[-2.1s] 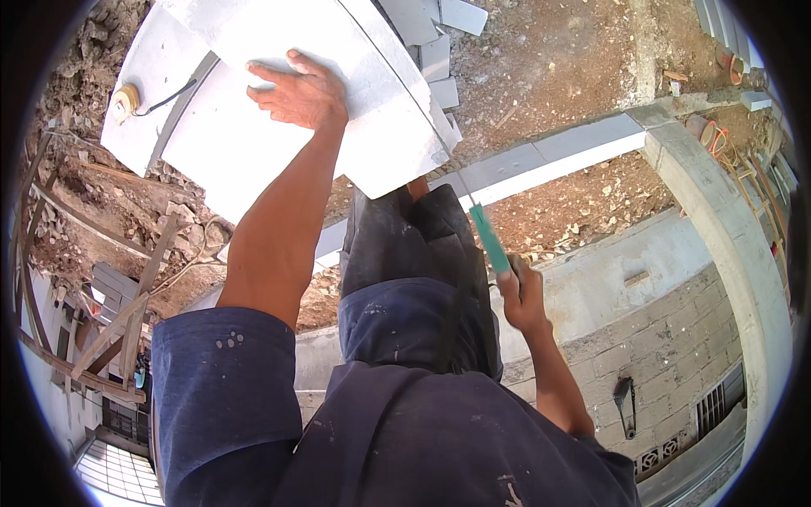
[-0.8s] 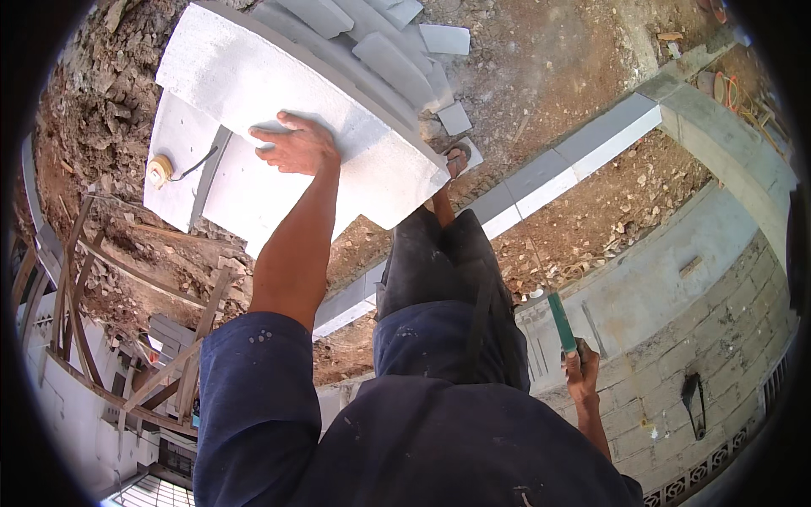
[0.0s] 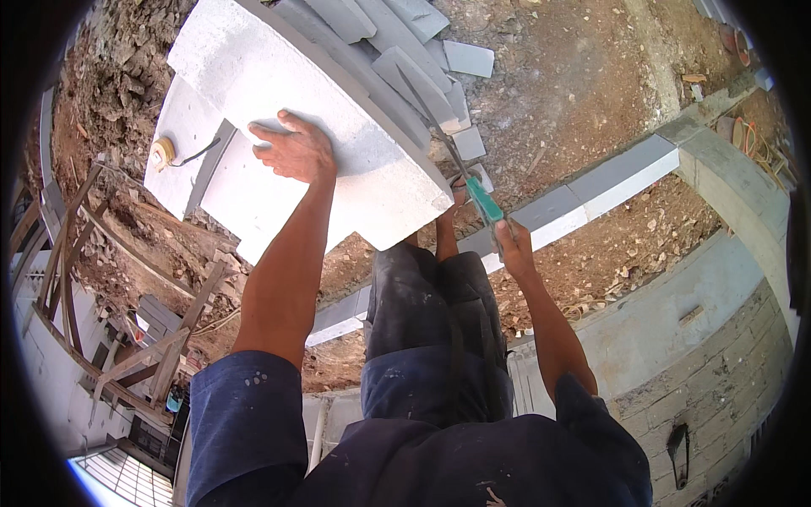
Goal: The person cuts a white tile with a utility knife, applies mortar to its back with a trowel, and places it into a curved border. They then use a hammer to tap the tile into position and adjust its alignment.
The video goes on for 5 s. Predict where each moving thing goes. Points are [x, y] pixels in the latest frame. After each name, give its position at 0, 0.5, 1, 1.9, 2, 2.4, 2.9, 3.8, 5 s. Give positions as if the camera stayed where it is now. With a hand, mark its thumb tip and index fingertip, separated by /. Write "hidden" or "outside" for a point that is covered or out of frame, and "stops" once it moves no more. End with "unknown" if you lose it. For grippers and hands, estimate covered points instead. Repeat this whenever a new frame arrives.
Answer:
hand saw with green handle: [459, 162] [405, 29] [383, 73] [383, 73] [383, 73] hidden hidden hidden hidden
long white concrete block: [310, 120] [302, 106] [303, 104] [325, 145] [335, 156] [355, 190] [248, 208] [354, 53] hidden
left hand: [282, 110]/[252, 129] [297, 110]/[264, 123] [297, 111]/[265, 125] [287, 186]/[317, 163] [296, 201]/[328, 173] [268, 215]/[320, 178] [166, 165]/[206, 102] [208, 45]/[251, 28] unknown
right hand: [501, 225]/[495, 235] [469, 121]/[471, 99] [476, 167]/[472, 158] [440, 216]/[443, 195] [458, 232]/[460, 211] [478, 302]/[492, 255] [177, 383]/[491, 95] outside/[525, 8] unknown

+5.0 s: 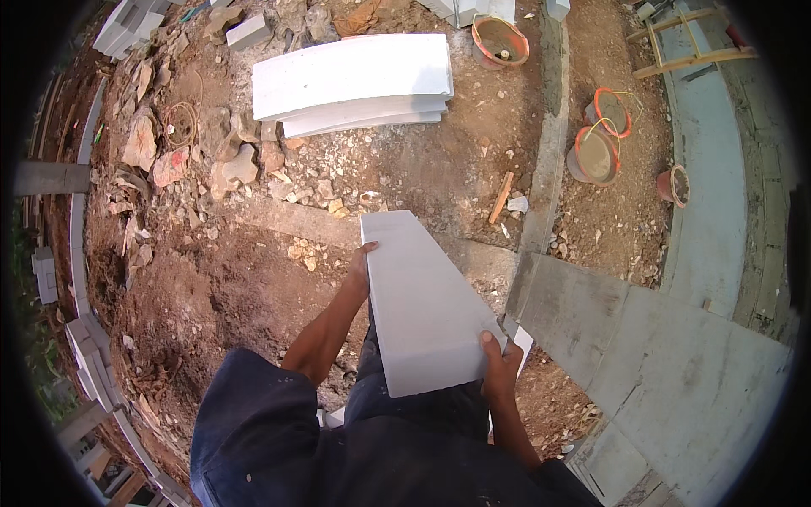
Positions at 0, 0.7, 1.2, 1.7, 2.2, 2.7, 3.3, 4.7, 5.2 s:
long white concrete block: [424, 304] [436, 207] [462, 221] [503, 222] [488, 41] [452, 30] [485, 11] [491, 24] [469, 35]
pointed mortar trowel: [503, 55] [503, 55] [503, 55] [503, 55] [503, 55] [503, 55] [503, 55] [581, 113] [591, 172]
left hand: [375, 242]/[388, 245] [397, 183]/[413, 192] [405, 180]/[412, 188] [473, 161]/[449, 164] [512, 12]/outside [476, 52]/[458, 46] [505, 6]/outside [486, 4]/outside [465, 8]/outside
right hand: [482, 334]/[483, 323] [468, 208]/[487, 211] [524, 217]/[523, 228] [577, 296]/[555, 298] [534, 146]/[516, 146] [505, 44]/[493, 53] [500, 24]/[493, 33] [572, 115]/[576, 127] [583, 177]/[588, 189]

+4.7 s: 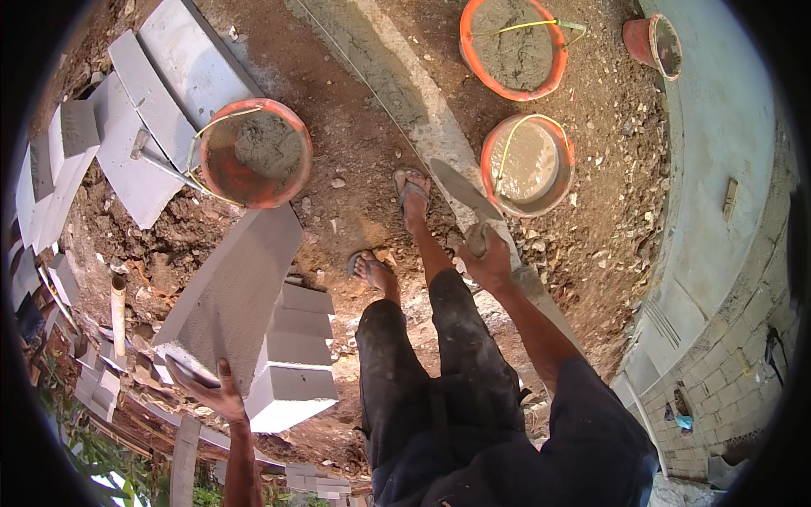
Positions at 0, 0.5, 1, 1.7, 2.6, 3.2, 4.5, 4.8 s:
long white concrete block: [234, 298] [246, 310] [245, 319] [229, 341] [241, 317] [242, 316] [241, 333] [249, 312]
pointed mortar trowel: [466, 199] [526, 174] [521, 204] [283, 344] [548, 172] [460, 199] [546, 195] [535, 167]
left hand: [218, 359]/[166, 357] [239, 395]/[184, 389] [245, 410]/[198, 400] [254, 407]/[203, 400] [230, 420]/[204, 404] [239, 416]/[208, 400] [261, 406]/[212, 398] [248, 405]/[200, 395]
right hand: [455, 246]/[473, 229] [519, 199]/[533, 199] [517, 217]/[517, 217] [315, 331]/[303, 319] [538, 206]/[548, 208] [473, 241]/[475, 242] [522, 245]/[526, 244] [531, 197]/[541, 197]

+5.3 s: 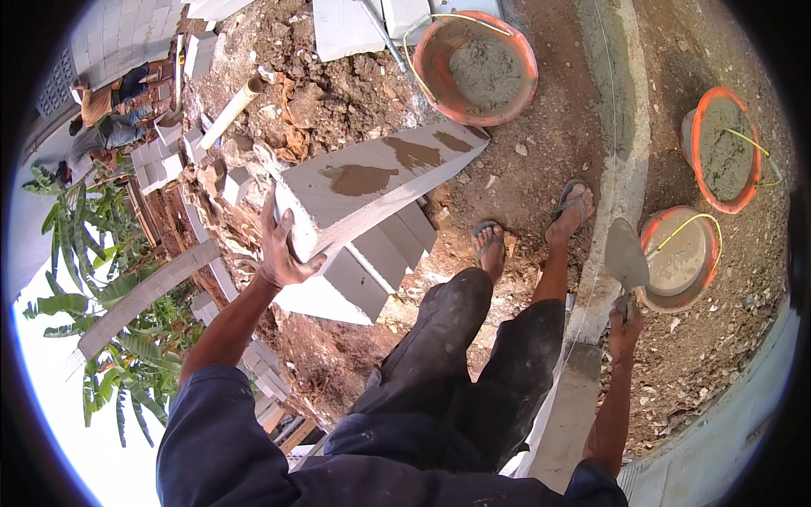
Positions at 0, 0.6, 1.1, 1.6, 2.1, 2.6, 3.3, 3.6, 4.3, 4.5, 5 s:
long white concrete block: [374, 184] [345, 191] [371, 177] [380, 172] [357, 167] [369, 169] [372, 166] [368, 160] [364, 167] [373, 173] [370, 163]
pointed mortar trowel: [626, 260] [402, 190] [672, 311] [667, 286] [658, 217] [369, 131] [444, 224] [658, 289] [675, 301] [679, 296] [416, 117]
left hand: [327, 255]/[291, 207] [340, 250]/[286, 195] [334, 241]/[280, 193] [318, 237]/[266, 192] [359, 229]/[282, 192] [379, 230]/[316, 179] [374, 227]/[319, 172] [379, 223]/[312, 175] [317, 231]/[316, 215] [347, 231]/[342, 211] [378, 220]/[325, 176]
right hand: [615, 311]/[617, 305] [431, 257]/[440, 234] [642, 339]/[644, 341] [643, 308]/[641, 310] [673, 288]/[679, 281] [387, 126]/[355, 100] [472, 272]/[473, 248] [615, 342]/[623, 335] [654, 329]/[646, 331] [666, 344]/[664, 349] [480, 134]/[451, 95]

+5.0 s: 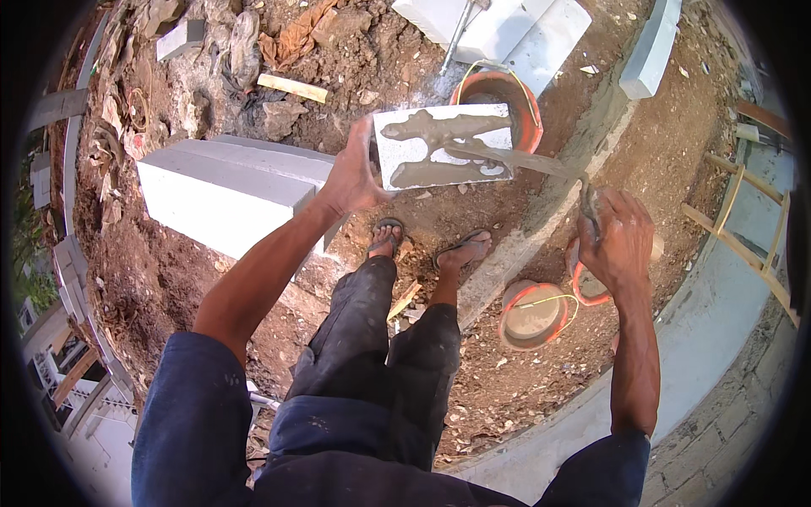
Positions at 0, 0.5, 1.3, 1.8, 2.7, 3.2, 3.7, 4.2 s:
long white concrete block: [444, 147] [449, 154] [389, 150] [376, 155] [362, 144] [355, 101] [386, 63] [442, 146]
pointed mortar trowel: [522, 161] [480, 174] [553, 342] [531, 338] stops
left hand: [405, 192]/[382, 118] [404, 197]/[378, 118] [339, 192]/[345, 163] [333, 210]/[321, 163] [334, 202]/[301, 138] [360, 131]/[287, 119] [407, 60]/[348, 55] [409, 47]/[344, 78]
right hand: [587, 223]/[594, 201] [548, 210]/[551, 186] [538, 373]/[544, 372] [505, 335]/[516, 335] [372, 187]/[412, 168] [358, 171]/[412, 156] [394, 131]/[431, 122] [427, 208]/[472, 175]

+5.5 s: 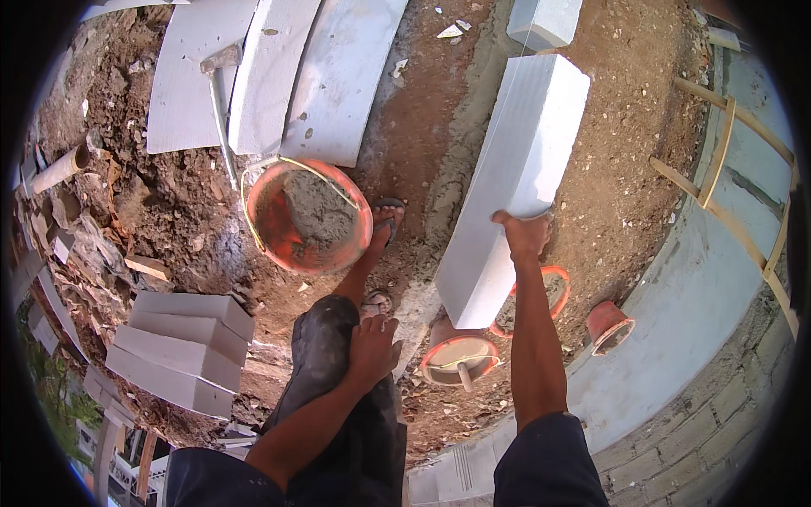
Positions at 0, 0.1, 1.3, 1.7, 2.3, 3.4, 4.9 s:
long white concrete block: [513, 184] [512, 176] [507, 147] [507, 154] [512, 148] [507, 150] [450, 182]
orange mortar bucket with yellow handle: [309, 215] [309, 215] [309, 215] [309, 215] [309, 215] [309, 215] [287, 256]
left hand: [398, 346]/[393, 324] [400, 343]/[394, 321] [449, 303]/[436, 281] [436, 258]/[434, 279] [451, 255]/[446, 271] [443, 253]/[440, 275] [235, 253]/[237, 252]
right hand: [498, 219]/[543, 219] [497, 208]/[542, 209] [481, 161]/[544, 182] [504, 117]/[566, 127] [515, 123]/[566, 117] [495, 108]/[563, 118] [343, 236]/[355, 232]

